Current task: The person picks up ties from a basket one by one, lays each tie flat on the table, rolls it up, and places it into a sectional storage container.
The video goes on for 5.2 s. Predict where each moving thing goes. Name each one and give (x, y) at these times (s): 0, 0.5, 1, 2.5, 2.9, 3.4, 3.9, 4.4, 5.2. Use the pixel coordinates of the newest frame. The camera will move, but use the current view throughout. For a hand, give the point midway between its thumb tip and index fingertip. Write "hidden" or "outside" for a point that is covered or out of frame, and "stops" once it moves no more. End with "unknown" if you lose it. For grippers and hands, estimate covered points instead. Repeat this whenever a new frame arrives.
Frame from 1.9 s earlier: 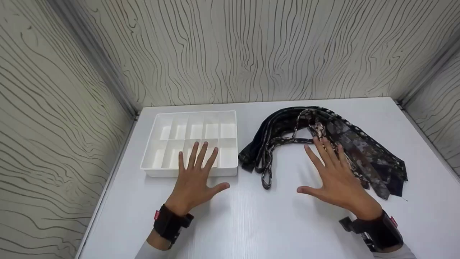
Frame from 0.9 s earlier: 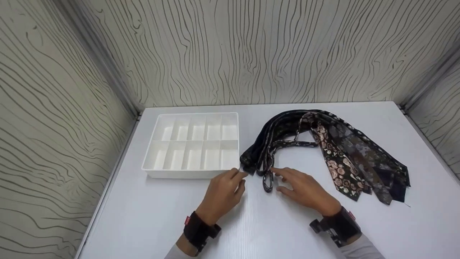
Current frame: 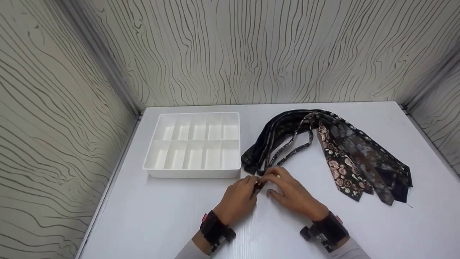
black tie with pink flowers: (320, 129) (312, 129) (299, 140) (290, 148) (290, 150) (277, 175) (277, 192) stops
left hand: (262, 194) (252, 204) (237, 204) (209, 198) (208, 196) (199, 190) (188, 189) (180, 189) (173, 189)
right hand: (270, 192) (274, 193) (287, 189) (330, 180) (337, 176) (346, 190) (358, 201) (368, 206) (381, 198)

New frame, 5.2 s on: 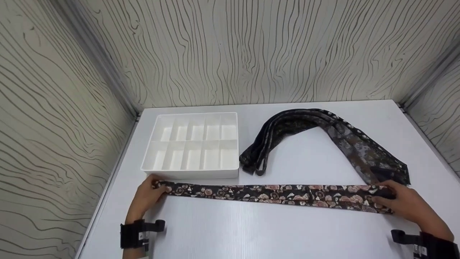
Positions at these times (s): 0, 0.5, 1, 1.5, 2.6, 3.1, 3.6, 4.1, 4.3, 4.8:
black tie with pink flowers: (277, 194) (276, 194) (279, 194) (280, 193) (269, 192) (265, 193) (290, 193) stops
left hand: (171, 190) (167, 192) (177, 190) (181, 191) (202, 191) (206, 198) (208, 200) (214, 200) stops
right hand: (379, 197) (373, 190) (308, 201) (297, 201) (281, 209) (274, 209) (234, 206) (220, 204) (219, 206) (223, 208)

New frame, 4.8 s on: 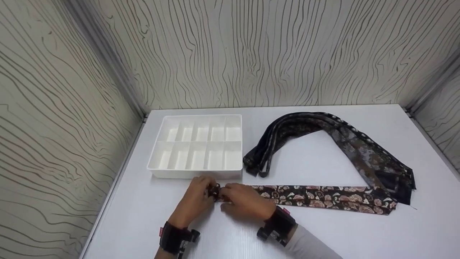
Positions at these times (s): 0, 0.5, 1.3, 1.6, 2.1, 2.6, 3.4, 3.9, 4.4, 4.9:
left hand: (220, 198) (225, 200) (229, 204) (229, 205) (235, 205) (241, 208) (241, 207) (247, 207) stops
right hand: (226, 208) (226, 198) (232, 205) (233, 205) (236, 206) (240, 207) (244, 207) (245, 207) (249, 206) (250, 206)

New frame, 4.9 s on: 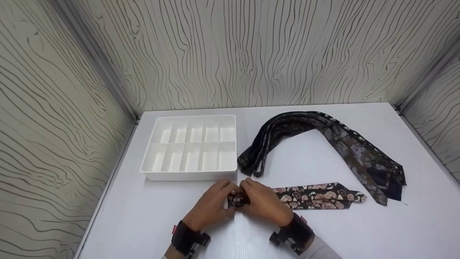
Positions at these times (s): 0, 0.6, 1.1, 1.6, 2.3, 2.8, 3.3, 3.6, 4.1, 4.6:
black tie with pink flowers: (289, 197) (286, 196) (242, 200) (242, 201) (243, 202) (245, 201) (246, 202) (247, 203) (252, 204) (254, 206)
left hand: (244, 207) (246, 207) (248, 209) (251, 209) (253, 208) (254, 208) (255, 209) stops
right hand: (244, 206) (246, 207) (247, 209) (250, 208) (250, 207) (250, 207) (252, 208) (253, 208) (255, 209) (268, 209)

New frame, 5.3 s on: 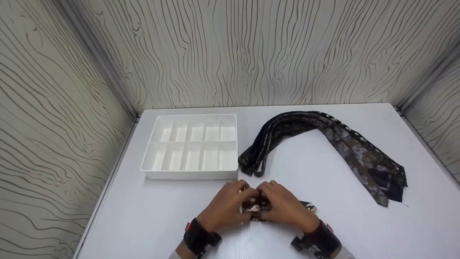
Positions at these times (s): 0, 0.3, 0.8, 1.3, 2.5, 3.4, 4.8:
black tie with pink flowers: (255, 206) (255, 205) (257, 206) (256, 207) (257, 200) (250, 190) (228, 141)
left hand: (260, 211) (260, 210) (263, 212) (263, 212) (261, 194) (257, 195) (235, 148)
right hand: (261, 211) (260, 211) (263, 211) (263, 211) (266, 203) (261, 198) (245, 169)

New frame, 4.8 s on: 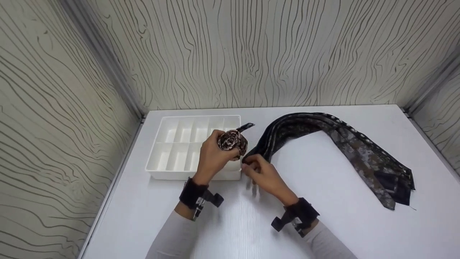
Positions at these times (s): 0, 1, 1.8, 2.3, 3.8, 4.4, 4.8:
black tie with pink flowers: (232, 142) (230, 127) (234, 128) (236, 130) (232, 132) stops
gray-brown patterned tie: (326, 126) (326, 126) (326, 126) (326, 126) (320, 129) (308, 134) (296, 158)
left hand: (239, 149) (235, 133) (239, 135) (239, 138) (271, 193) (252, 199) (219, 191)
right hand: (249, 171) (244, 170) (244, 171) (244, 171) (271, 196) (277, 197) (289, 193)

